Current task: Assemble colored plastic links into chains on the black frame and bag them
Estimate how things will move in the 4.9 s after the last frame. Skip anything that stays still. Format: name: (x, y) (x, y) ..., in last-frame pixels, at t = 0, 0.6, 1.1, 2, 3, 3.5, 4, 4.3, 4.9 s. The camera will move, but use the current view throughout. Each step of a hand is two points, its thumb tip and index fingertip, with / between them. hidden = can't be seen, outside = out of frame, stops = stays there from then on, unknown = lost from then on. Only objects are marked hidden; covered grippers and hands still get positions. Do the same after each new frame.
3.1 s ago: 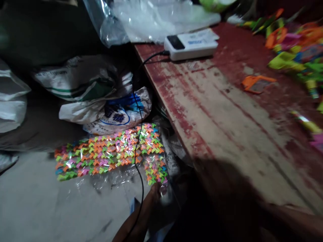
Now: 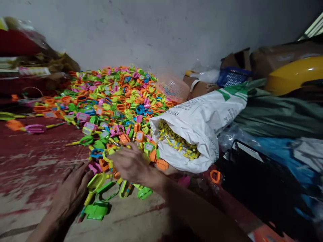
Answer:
green plastic watch-shaped link: (97, 211) (97, 211) (97, 211) (88, 219) hidden (89, 233) (82, 219) (89, 235) outside
yellow-capped candy stick: hidden hidden hidden hidden (98, 206) (103, 219) (102, 215) (102, 213) (103, 221)
right hand: (117, 163)/(112, 165) (170, 140)/(173, 139) (140, 159)/(137, 154) (138, 162)/(139, 158) (96, 200)/(103, 204) (101, 224)/(84, 222) unknown

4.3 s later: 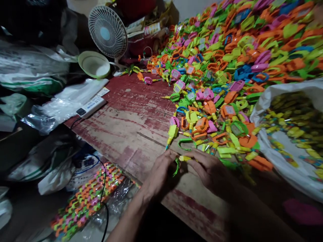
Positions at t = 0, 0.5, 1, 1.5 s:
green plastic watch-shaped link: (177, 166) (177, 172) (180, 175) (152, 155)
yellow-capped candy stick: (185, 159) (186, 165) (196, 174) (165, 152)
left hand: (175, 153)/(177, 162) (180, 163)/(177, 170) (201, 176)/(191, 182) (165, 152)/(161, 160)
right hand: (192, 160)/(182, 160) (188, 162)/(184, 166) (197, 173)/(196, 180) (187, 163)/(181, 152)

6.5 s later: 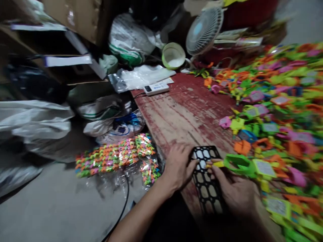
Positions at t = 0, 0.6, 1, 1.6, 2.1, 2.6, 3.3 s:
green plastic watch-shaped link: hidden (241, 149) (216, 138) (208, 142) (207, 145) (215, 147) (219, 156)
black plastic grid frame: (208, 182) (207, 183) (204, 177) (218, 188) (213, 184) (225, 186) (232, 196)
yellow plastic watch-shaped link: hidden hidden hidden hidden (269, 169) (269, 169) (255, 164)
yellow-capped candy stick: hidden (211, 149) (198, 145) hidden hidden hidden hidden
left hand: (198, 161)/(197, 148) (192, 161)/(189, 138) (191, 161)/(189, 137) (195, 149)/(197, 143) (195, 153)/(194, 151) (200, 154)/(196, 157) (203, 161)/(205, 160)

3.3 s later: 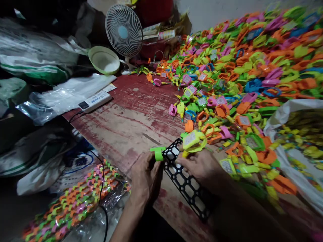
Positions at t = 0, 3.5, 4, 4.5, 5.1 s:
black plastic grid frame: (188, 179) (187, 165) (187, 165) (187, 165) (189, 189)
yellow plastic watch-shaped link: (194, 141) (164, 147) stops
orange plastic watch-shaped link: hidden (216, 205) (200, 202) (198, 203) (189, 138)
left hand: (159, 159)/(161, 156) (240, 211)/(227, 192) (223, 205)/(218, 201) (212, 211)/(206, 189) (165, 158)/(164, 153)

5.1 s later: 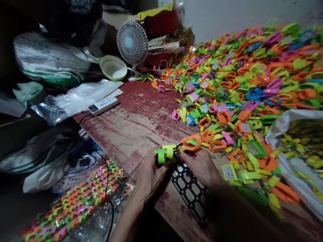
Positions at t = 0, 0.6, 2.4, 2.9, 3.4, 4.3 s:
green plastic watch-shaped link: (161, 156) (163, 157) hidden hidden (160, 162) (171, 162)
black plastic grid frame: (191, 192) (183, 184) hidden hidden (202, 195) (197, 192)
yellow plastic watch-shaped link: (169, 151) (171, 151) hidden hidden (168, 157) (180, 157)
orange plastic watch-shaped link: (191, 143) (188, 150) hidden hidden (177, 149) (189, 149)
orange plastic watch-shaped link: hidden hidden hidden hidden (292, 143) (226, 157)
left hand: (168, 160)/(167, 156) (164, 162)/(169, 162) unknown
right hand: (179, 152)/(180, 158) (177, 151)/(176, 152) (322, 161)/(309, 166) (286, 155)/(268, 152) (276, 165)/(271, 160) (202, 165)/(200, 164)

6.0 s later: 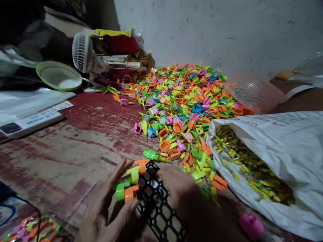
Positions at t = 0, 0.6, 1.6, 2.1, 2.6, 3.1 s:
black plastic grid frame: hidden (169, 198) (168, 205) (161, 211) (160, 214) (165, 206)
lime-yellow plastic watch-shaped link: hidden hidden (193, 119) (162, 176) (162, 175) (167, 145)
right hand: (163, 178)/(153, 174) (182, 141)/(178, 143) (191, 128)/(188, 132) (151, 184)/(150, 185) (151, 180)/(149, 179) (157, 156)/(157, 161)

